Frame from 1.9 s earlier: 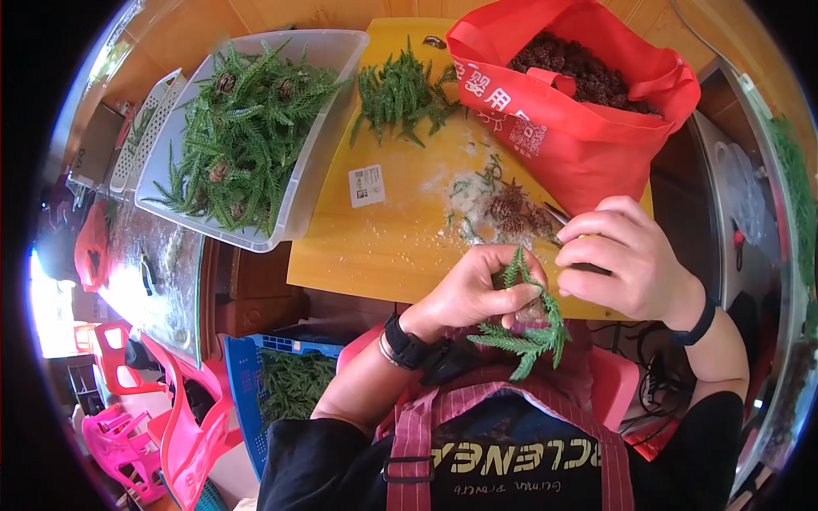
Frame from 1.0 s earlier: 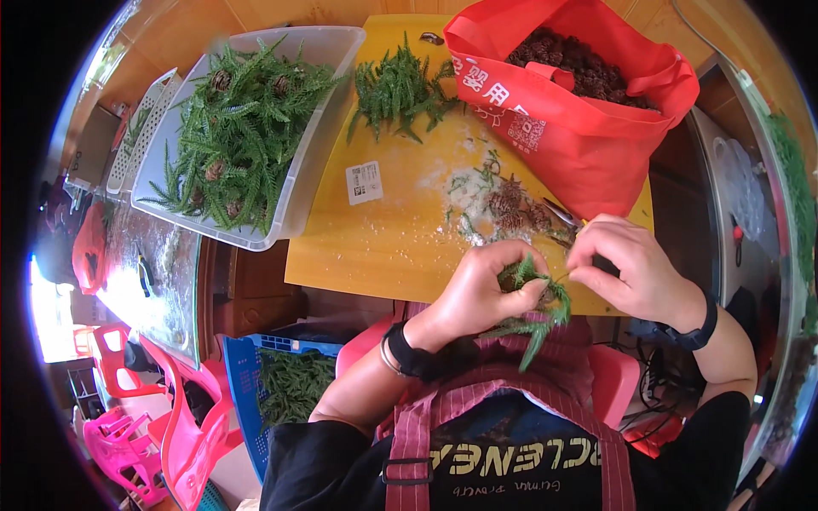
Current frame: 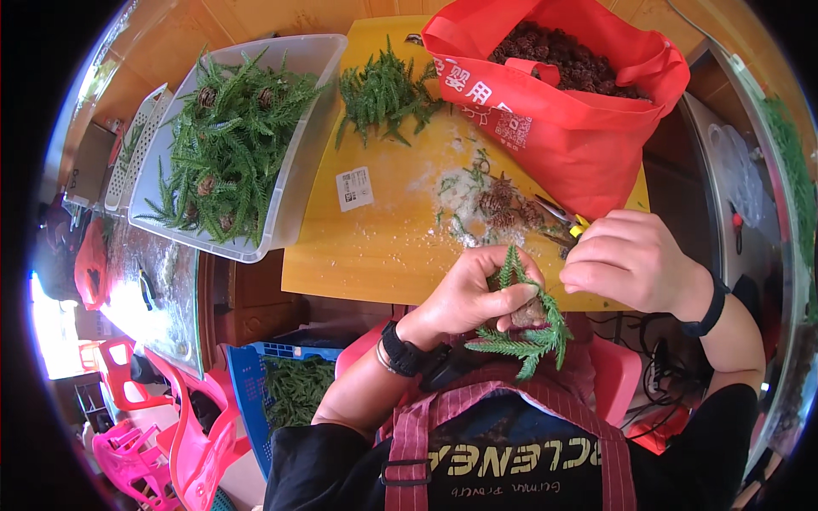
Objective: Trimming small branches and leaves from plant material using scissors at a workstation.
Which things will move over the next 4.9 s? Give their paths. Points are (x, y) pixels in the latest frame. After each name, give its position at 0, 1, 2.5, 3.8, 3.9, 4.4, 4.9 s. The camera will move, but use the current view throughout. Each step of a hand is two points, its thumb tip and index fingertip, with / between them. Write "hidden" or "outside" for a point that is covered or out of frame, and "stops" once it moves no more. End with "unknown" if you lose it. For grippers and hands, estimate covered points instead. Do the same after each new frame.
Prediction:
green sprig bunch with pine cone: (529, 314) (527, 280) (525, 293) (525, 301) (525, 300) (526, 301) (527, 284)
yellow and black needle-nose pliers: (571, 222) (576, 230) (602, 272) (594, 283) (594, 283) (594, 277) (601, 266)
left hand: (528, 291)/(533, 289) (522, 273)/(524, 261) (515, 269)/(518, 264) (517, 269)/(520, 268) (517, 268)/(519, 267) (520, 266)/(524, 262) (517, 266)/(517, 252)
right hand: (573, 292)/(579, 275) (583, 251)/(593, 226) (613, 299)/(630, 292) (593, 314)/(602, 310) (593, 312)/(603, 309) (592, 302)/(607, 294) (608, 292)/(620, 286)

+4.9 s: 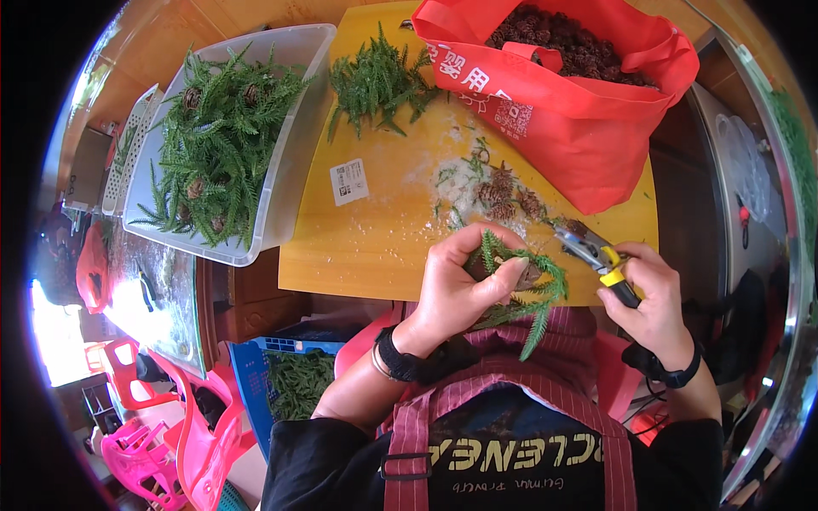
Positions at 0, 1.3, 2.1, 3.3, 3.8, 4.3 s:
green sprig bunch with pine cone: (527, 284) (499, 218) (506, 214) (500, 248) (505, 249) (501, 255)
yellow and black needle-nose pliers: (605, 264) (572, 212) (571, 213) (581, 229) (586, 228) (597, 228)
left hand: (516, 265)/(516, 250) (496, 266)/(515, 258) (492, 251)/(502, 242) (488, 227)/(480, 206) (490, 234)/(483, 219) (497, 247)/(492, 236)
right hand: (611, 290)/(624, 284) (526, 263)/(565, 257) (530, 247)/(559, 243) (599, 266)/(628, 248) (603, 264)/(627, 243) (623, 258)/(647, 239)

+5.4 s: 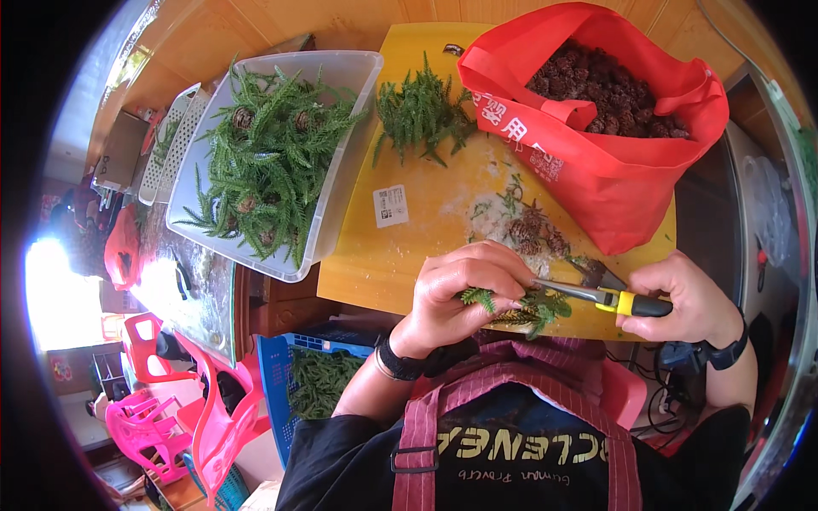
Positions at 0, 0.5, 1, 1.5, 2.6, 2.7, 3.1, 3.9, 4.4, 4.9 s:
green sprig bunch with pine cone: (527, 307) (513, 326) (507, 315) (523, 300) (521, 307) (522, 307) (517, 305) (518, 306) (521, 299) (516, 318)
yellow and black needle-nose pliers: (611, 300) (605, 332) (618, 340) (600, 273) (598, 280) (599, 281) (597, 278) (598, 280) (614, 273) (609, 276)
left hand: (521, 304)/(510, 291) (512, 321)/(504, 312) (498, 307)/(477, 296) (518, 292)/(504, 280) (511, 295)/(496, 295) (511, 295)/(494, 295) (512, 286)/(496, 294) (515, 289)/(502, 294) (509, 289)/(512, 297) (515, 302)/(526, 312)
right hand: (630, 327)/(643, 319) (640, 330)/(615, 358) (648, 371)/(633, 394) (609, 301)/(621, 282) (621, 301)/(635, 290) (621, 302)/(636, 292) (614, 300)/(624, 288) (619, 301)/(634, 294) (631, 295)/(642, 285) (632, 295)/(644, 277)

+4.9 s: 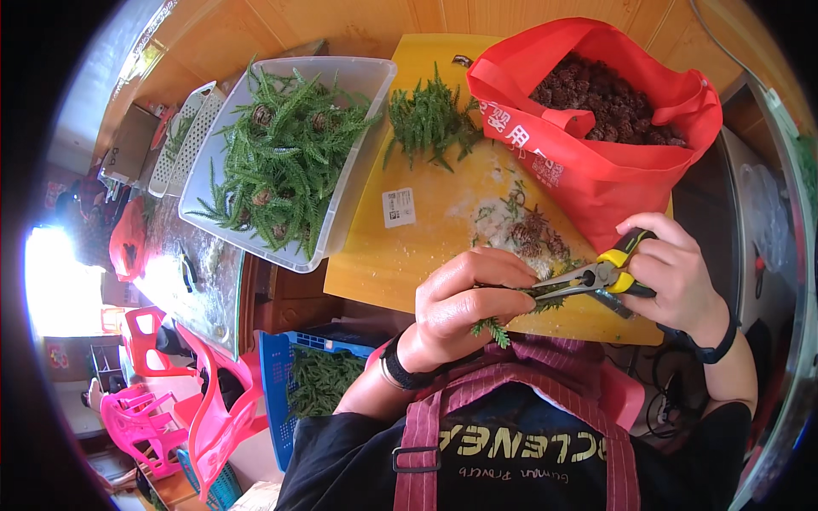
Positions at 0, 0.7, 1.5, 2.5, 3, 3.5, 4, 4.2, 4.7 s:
green sprig bunch with pine cone: (518, 308) (524, 313) (525, 294) (519, 299) (235, 151) hidden hidden hidden hidden
yellow and black needle-nose pliers: (606, 275) (597, 296) (561, 321) (535, 341) (649, 279) (659, 277) (650, 281) stops
left hand: (516, 295)/(526, 301) (523, 307)/(532, 307) (524, 316)/(534, 309) (524, 290)/(522, 287) (203, 136)/(205, 134) (200, 146)/(194, 122) (514, 238)/(525, 217) (515, 236)/(529, 227) (507, 240)/(517, 216)
right hand: (628, 293)/(640, 275) (633, 298)/(644, 283) (637, 299)/(648, 286) (623, 299)/(633, 284) (662, 278)/(677, 271) (664, 292)/(679, 281) (652, 286)/(659, 278) (619, 273)/(621, 268) (572, 259)/(576, 256)

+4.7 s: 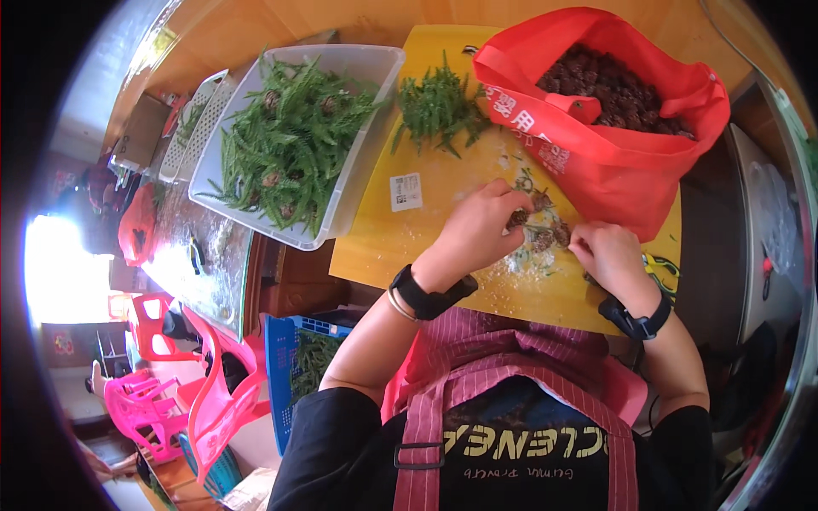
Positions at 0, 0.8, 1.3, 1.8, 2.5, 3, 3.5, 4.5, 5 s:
small brown pine cone: (516, 218) (503, 231) (503, 235) (505, 232) (502, 232) (509, 231) (526, 239) (537, 246) (526, 250)
thin piece of wire: hidden hidden hidden hidden hidden (574, 227) (554, 237) (553, 247) (541, 250)
left hand: (511, 226)/(522, 202) (499, 229)/(505, 214) (492, 230)/(499, 220) (495, 234)/(497, 218) (494, 231)/(499, 214) (501, 235)/(508, 209) (524, 259)/(518, 217) (526, 257)/(529, 226) (509, 245)/(522, 231)
right hand: (577, 249)/(582, 246) (574, 246)/(578, 240) (576, 245)/(580, 243) (578, 240)/(577, 231) (572, 245)/(578, 240) (585, 211)/(588, 200) (580, 239)/(602, 239) (564, 255)/(568, 250) (556, 251)/(557, 247)

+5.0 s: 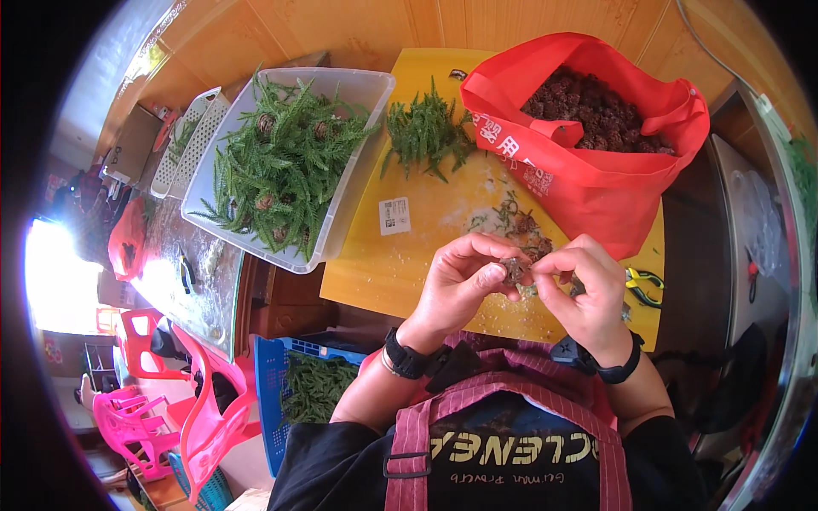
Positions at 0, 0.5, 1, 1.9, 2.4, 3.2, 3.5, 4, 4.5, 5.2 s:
small brown pine cone: (514, 271) (515, 298) (521, 302) (523, 295) (524, 296) (521, 308) (517, 294) (530, 294) (537, 302) (526, 282)
thin piece of wire: (528, 271) hidden hidden (560, 293) (556, 299) hidden hidden hidden (543, 276) (520, 251)
left hand: (497, 267)/(509, 254) (502, 283)/(516, 279) (521, 301)/(525, 296) (516, 299)/(527, 283) (517, 295)/(530, 283) (519, 307)/(523, 300) (510, 297)/(519, 281) (523, 298)/(532, 279) (531, 305)/(535, 289) (515, 282)/(523, 264)
right hand: (542, 271)/(544, 267) (550, 283)/(527, 272) (561, 296)/(534, 275) (538, 279)/(543, 276) (553, 279)/(543, 264) (535, 313)/(542, 295) (648, 298)/(650, 274) (654, 298)/(658, 279) (557, 297)/(558, 290) (643, 304)/(646, 285)

